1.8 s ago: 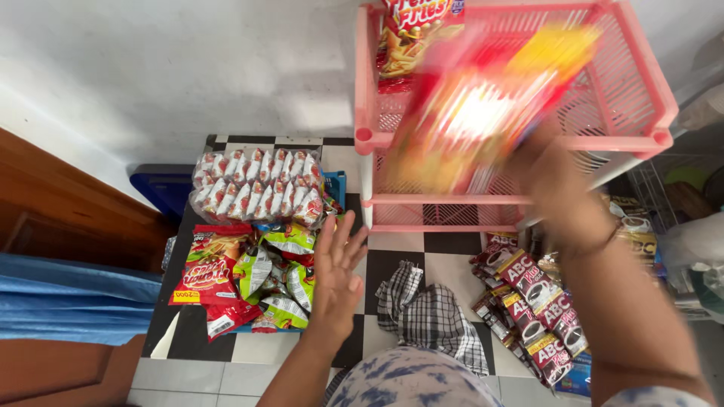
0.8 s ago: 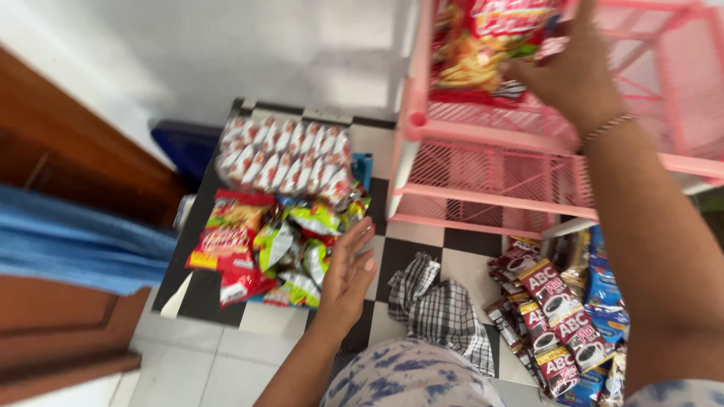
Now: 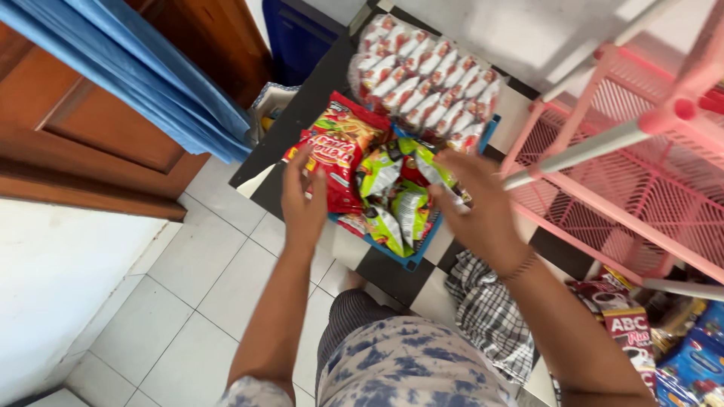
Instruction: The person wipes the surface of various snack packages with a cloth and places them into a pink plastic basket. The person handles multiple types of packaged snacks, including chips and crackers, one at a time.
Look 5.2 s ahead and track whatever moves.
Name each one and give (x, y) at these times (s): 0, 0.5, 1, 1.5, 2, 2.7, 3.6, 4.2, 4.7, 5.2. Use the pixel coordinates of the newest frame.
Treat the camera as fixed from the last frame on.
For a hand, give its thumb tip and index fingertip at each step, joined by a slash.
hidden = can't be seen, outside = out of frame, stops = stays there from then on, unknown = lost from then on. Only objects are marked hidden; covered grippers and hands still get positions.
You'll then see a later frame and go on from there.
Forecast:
red French Fries snack bag: (337, 141) (338, 146) (370, 208) (421, 224) (439, 264) (460, 308) (459, 304) (454, 297) (445, 324) (488, 287)
red French Fries snack bag: (342, 194) (342, 194) (322, 207) (350, 172) stops
black and white checkered cloth: (492, 317) (492, 317) (492, 317) (492, 317) (539, 313) (542, 282) (548, 253) (557, 258) (570, 310) (548, 328)
left hand: (324, 173)/(309, 149) (310, 153)/(291, 130) (302, 186)/(300, 114) (435, 231)/(435, 214) (469, 266)/(480, 262) (513, 318)/(524, 309) (519, 279)/(527, 262) (512, 263)/(526, 262) (517, 276)/(532, 280) (520, 257)/(542, 260)
right hand: (436, 191)/(440, 166) (346, 197)/(344, 176) (418, 190)/(419, 162) (483, 285)/(505, 263) (565, 332)/(573, 316) (567, 333)/(597, 306) (565, 322)/(601, 292) (566, 315)/(612, 290) (569, 307)/(595, 284) (569, 305)/(563, 287)

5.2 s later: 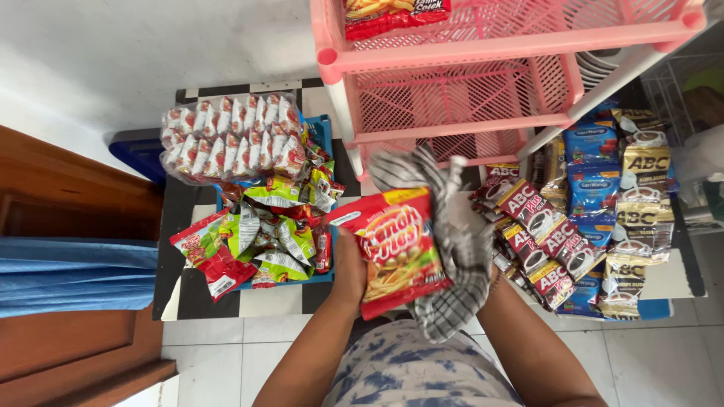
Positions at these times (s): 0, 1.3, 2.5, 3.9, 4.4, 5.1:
red French Fries snack bag: (393, 249) (362, 255) (391, 226) outside outside outside
black and white checkered cloth: (450, 243) (395, 216) (447, 239) (429, 249) stops
left hand: (338, 226)/(366, 210) (342, 225)/(377, 215) (363, 228)/(371, 203) (331, 240)/(342, 208) (360, 172)/(345, 126) (371, 17)/outside
right hand: (437, 218)/(428, 207) (397, 241)/(397, 224) (424, 222)/(424, 209) outside outside outside

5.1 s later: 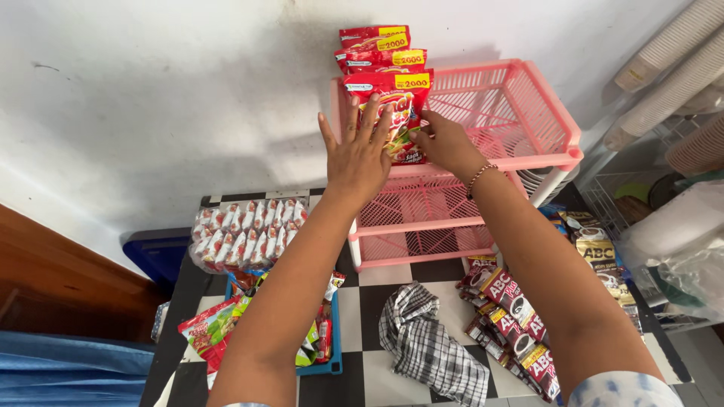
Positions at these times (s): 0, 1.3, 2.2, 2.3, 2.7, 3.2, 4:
red French Fries snack bag: (388, 113) hidden hidden hidden (387, 158) stops
red French Fries snack bag: (212, 331) (212, 331) (169, 369) (176, 365) (295, 347) (341, 342) (371, 353)
black and white checkered cloth: (430, 343) (430, 343) (430, 343) (430, 343) (430, 343) (430, 343) (407, 301)
left hand: (384, 152)/(388, 106) (209, 373)/(173, 364) (148, 406)/(140, 390) (153, 397)/(139, 379) (253, 372)/(237, 330) (312, 349)/(306, 324) (407, 365)/(399, 333)
right hand: (413, 136)/(421, 112) (331, 255)/(320, 245) outside/(170, 352) (184, 395)/(183, 339) (284, 397)/(269, 393) (384, 366)/(385, 324) (414, 338)/(418, 322)

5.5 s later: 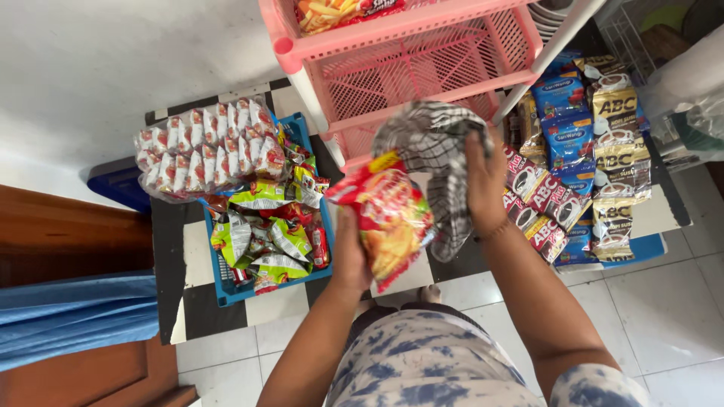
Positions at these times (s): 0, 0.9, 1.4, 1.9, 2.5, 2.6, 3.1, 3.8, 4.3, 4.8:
red French Fries snack bag: (385, 218) (337, 200) (331, 209) (360, 178) outside outside outside outside outside hidden
black and white checkered cloth: (439, 164) (384, 171) (409, 204) stops
left hand: (345, 210)/(370, 193) (320, 202)/(342, 183) (304, 210)/(318, 192) (351, 188)/(350, 163) (444, 27)/outside (453, 12)/outside (442, 1)/outside outside (440, 90)/(440, 41) (378, 220)/(357, 192)
right hand: (460, 144)/(458, 139) (388, 201)/(395, 173) (382, 187)/(389, 162) (388, 181)/(391, 143) outside outside outside outside unknown

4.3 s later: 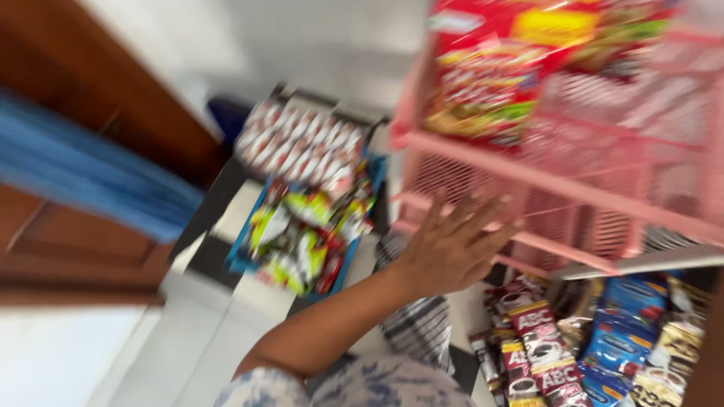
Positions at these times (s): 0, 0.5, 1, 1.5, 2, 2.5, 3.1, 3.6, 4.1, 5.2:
black and white checkered cloth: (416, 317) (416, 317) (416, 317) (416, 317) (416, 317) (416, 317) (449, 297) (410, 304) (406, 302) (409, 293)
strip of green Criscito snack packets: (294, 235) (294, 235) (294, 235) (296, 230) (334, 244) (366, 292) (382, 284) (369, 262) hidden (370, 363)
left hand: (497, 250)/(520, 218) (376, 314)/(373, 281) (245, 281)/(225, 262) (231, 255)/(264, 246) (251, 199)/(303, 218) (319, 305)/(340, 273) (341, 281)/(368, 267) (388, 306)/(415, 302) (389, 300)/(407, 285) (399, 313)/(414, 283)

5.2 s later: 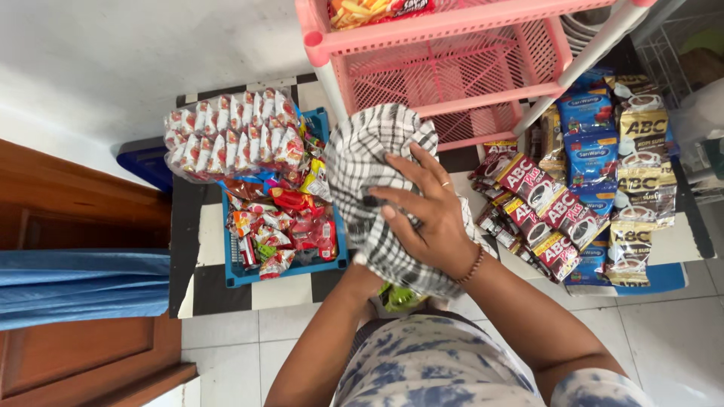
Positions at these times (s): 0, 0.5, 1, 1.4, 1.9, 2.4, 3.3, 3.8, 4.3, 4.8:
black and white checkered cloth: (390, 194) (397, 203) (406, 199) (499, 193) (435, 270) (490, 185) (443, 228) (417, 221) (459, 207) (432, 240)
strip of green Criscito snack packets: (398, 296) (396, 276) (392, 250) (423, 241) (371, 191) (359, 203) (386, 200) (347, 197) (349, 206) (331, 209)
left hand: (397, 233)/(397, 204) (385, 220)/(395, 189) (378, 209)/(383, 183) (390, 227)/(403, 205) (352, 203)/(360, 173) (361, 222)/(350, 195) (384, 230)/(390, 199) (329, 215)/(349, 186) (315, 222)/(344, 186) (320, 230)/(318, 199)
right hand: (386, 212)/(379, 188) (380, 244)/(382, 205) (434, 193)/(435, 181) (487, 171)/(478, 158) (415, 234)/(416, 208) (466, 201)/(458, 178) (425, 200)/(430, 179) (424, 219)/(422, 207) (419, 226)/(417, 208) (413, 207)/(426, 181)

